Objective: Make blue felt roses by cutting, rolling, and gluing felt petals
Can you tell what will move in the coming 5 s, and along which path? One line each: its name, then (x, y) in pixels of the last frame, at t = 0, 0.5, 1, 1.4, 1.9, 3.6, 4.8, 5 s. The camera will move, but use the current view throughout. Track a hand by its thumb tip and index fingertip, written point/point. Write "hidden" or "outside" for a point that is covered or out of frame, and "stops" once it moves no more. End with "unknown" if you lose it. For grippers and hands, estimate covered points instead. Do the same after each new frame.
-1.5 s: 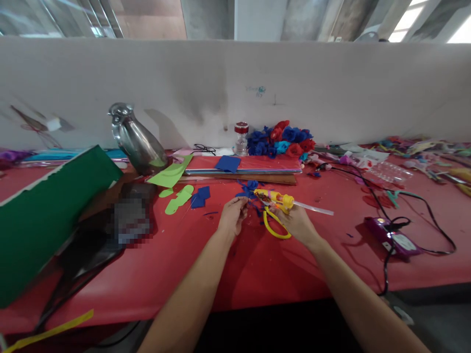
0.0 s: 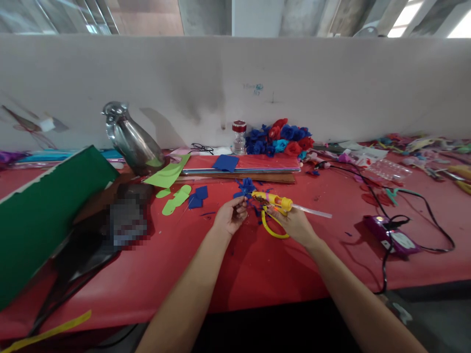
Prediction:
yellow hot glue gun: (280, 204) (281, 205) (283, 204) (281, 205) (282, 205) (324, 201) stops
blue felt rose: (247, 186) (248, 186) (248, 187) (248, 186) (248, 186) (237, 186) (222, 182) (224, 182)
left hand: (245, 198)/(245, 200) (246, 198)/(245, 200) (245, 199)/(244, 200) (244, 200)/(244, 200) (246, 199)/(246, 200) (239, 192)/(238, 192) (228, 192)/(224, 197) (229, 192)/(226, 196)
right hand: (267, 209)/(265, 208) (268, 209)/(265, 209) (269, 209)/(267, 210) (267, 210)/(265, 208) (268, 209)/(265, 208) (324, 205)/(322, 201) (252, 197)/(248, 201) (255, 195)/(249, 197)

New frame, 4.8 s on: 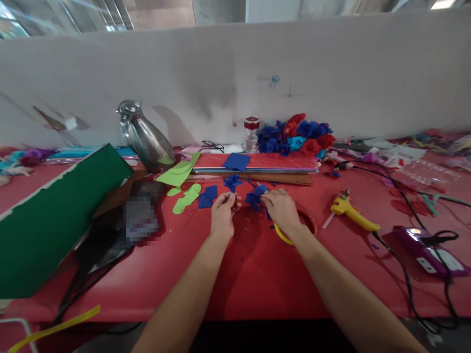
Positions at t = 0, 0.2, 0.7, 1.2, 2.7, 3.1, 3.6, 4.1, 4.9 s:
blue felt rose: (233, 182) (235, 182) (237, 183) (248, 187) (252, 192) (252, 192) (251, 189) (249, 188) (253, 188)
left hand: (238, 193)/(235, 198) (240, 193)/(236, 197) (243, 194)/(239, 198) (252, 199)/(249, 199) (249, 205)/(253, 208) (250, 206)/(252, 212) (249, 204)/(252, 206) (248, 203)/(251, 203) (252, 201)/(248, 195)
right hand: (264, 198)/(259, 202) (266, 197)/(261, 198) (262, 191)/(262, 192) (251, 200)/(254, 199) (254, 199)/(250, 201) (254, 199)/(249, 201) (255, 198)/(250, 198) stops

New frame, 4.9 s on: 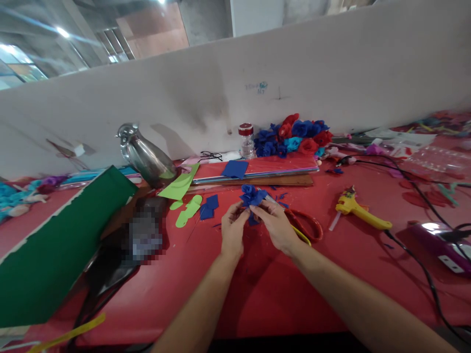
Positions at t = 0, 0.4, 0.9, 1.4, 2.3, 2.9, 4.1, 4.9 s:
blue felt rose: (251, 195) (252, 195) (254, 194) (251, 197) (245, 195) (249, 195) (247, 205) (251, 206)
right hand: (249, 206)/(246, 205) (251, 206)/(248, 208) (253, 206)/(250, 210) (250, 208)/(247, 210) (249, 208)/(250, 209) (255, 208)/(256, 209) (262, 199)/(261, 207) (263, 198)/(262, 205)

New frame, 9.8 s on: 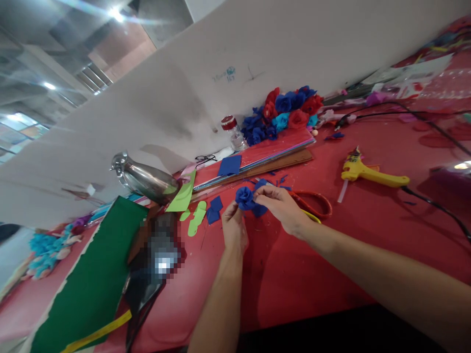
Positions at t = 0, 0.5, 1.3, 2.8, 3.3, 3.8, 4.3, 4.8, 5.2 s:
right hand: (251, 196)/(256, 204) (252, 195)/(256, 204) (254, 191)/(265, 201) (250, 191)/(257, 203) (254, 187)/(257, 196) (252, 191)/(256, 197) (250, 196)/(255, 199) (252, 200)/(256, 202) (254, 197)/(254, 199)

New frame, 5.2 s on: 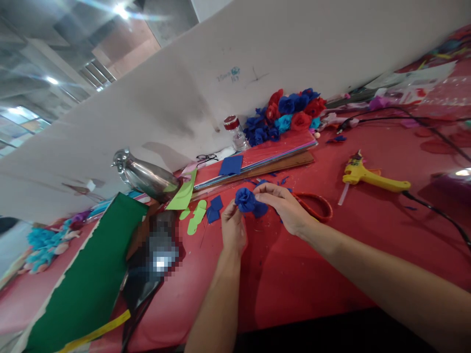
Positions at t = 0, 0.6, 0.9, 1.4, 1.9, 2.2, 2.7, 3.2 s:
blue felt rose: (245, 200) (248, 201) (248, 200) (237, 200) (242, 199) (239, 197) (234, 196) (239, 192)
right hand: (255, 197)/(255, 199) (255, 195)/(256, 202) (258, 193)/(260, 201) (257, 192)/(257, 201) (258, 190)/(260, 198) (253, 204)/(250, 204) (250, 209)/(245, 209) (247, 208)/(249, 210)

